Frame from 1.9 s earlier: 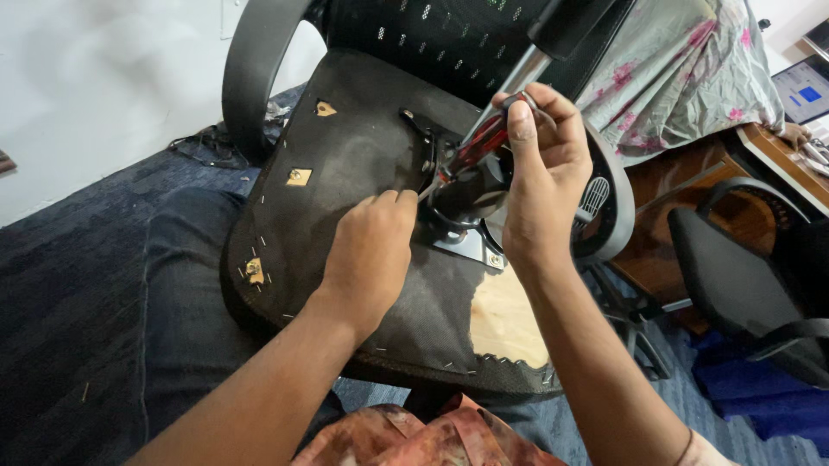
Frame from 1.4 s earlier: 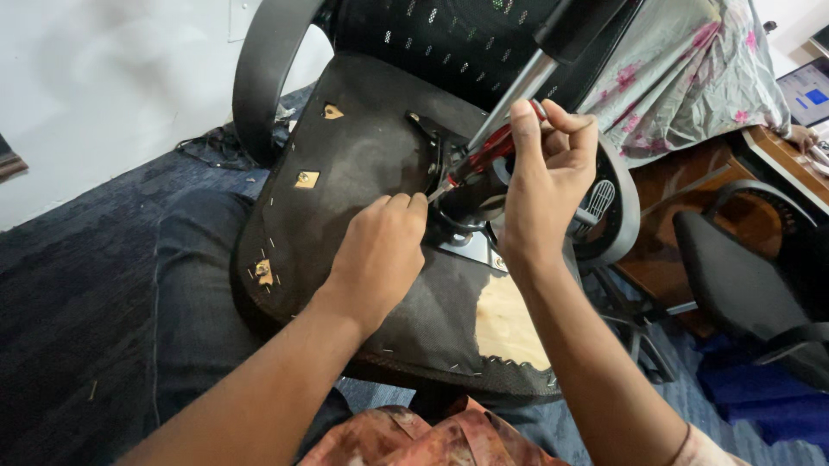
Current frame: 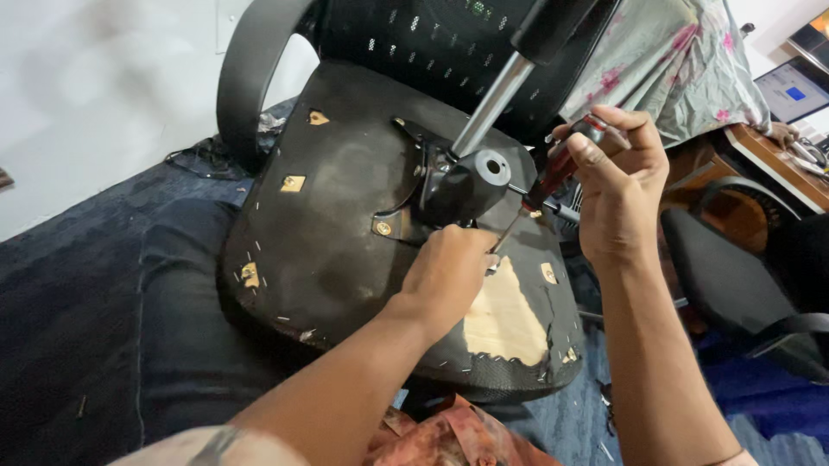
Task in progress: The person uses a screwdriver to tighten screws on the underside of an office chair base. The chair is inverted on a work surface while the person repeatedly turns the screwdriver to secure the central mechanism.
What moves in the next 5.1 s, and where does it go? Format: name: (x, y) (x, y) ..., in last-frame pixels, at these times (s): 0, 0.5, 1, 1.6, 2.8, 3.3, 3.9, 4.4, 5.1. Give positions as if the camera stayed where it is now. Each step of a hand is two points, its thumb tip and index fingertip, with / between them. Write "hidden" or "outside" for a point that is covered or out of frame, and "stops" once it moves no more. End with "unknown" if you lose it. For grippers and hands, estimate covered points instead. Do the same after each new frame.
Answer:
red-handled screwdriver: (544, 184) (547, 189) (540, 191) (548, 192) (543, 188) (548, 193) (558, 188) (554, 185) (562, 198)
left hand: (494, 256)/(489, 257) (503, 256)/(492, 254) (500, 257)/(491, 250) (501, 261)/(498, 252) (500, 260)/(492, 251) (500, 260)/(494, 249) (502, 259)/(499, 245) (502, 261)/(492, 249) (501, 258)/(504, 241)
right hand: (576, 140)/(600, 115) (582, 145)/(602, 128) (591, 130)/(580, 134) (600, 130)/(596, 134) (586, 134)/(592, 130) (588, 127)/(594, 129) (610, 139)/(604, 133) (606, 137)/(601, 130) (612, 140)/(618, 143)

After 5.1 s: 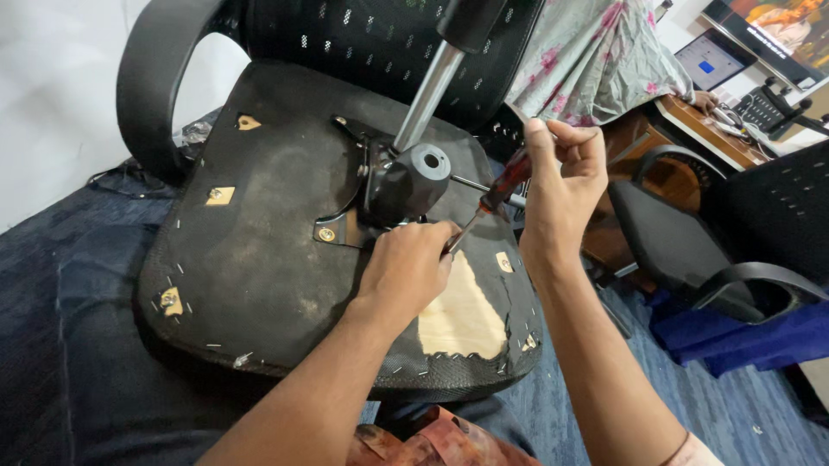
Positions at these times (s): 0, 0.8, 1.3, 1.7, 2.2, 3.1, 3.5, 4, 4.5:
right hand: (541, 127)/(547, 129) (532, 126)/(538, 129) (538, 140)/(545, 133) (533, 134)/(538, 126) (526, 127)/(546, 140) (536, 130)/(537, 131) (535, 117)/(547, 131) (529, 128)/(528, 126) (529, 134)/(539, 128)

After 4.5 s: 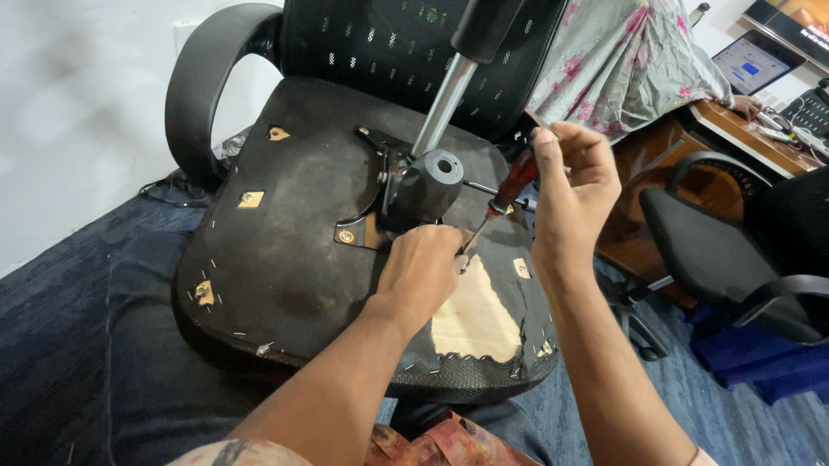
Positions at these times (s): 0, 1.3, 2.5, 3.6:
right hand: (546, 139)/(557, 133) (549, 138)/(559, 136) (547, 136)/(563, 132) (555, 123)/(561, 123)

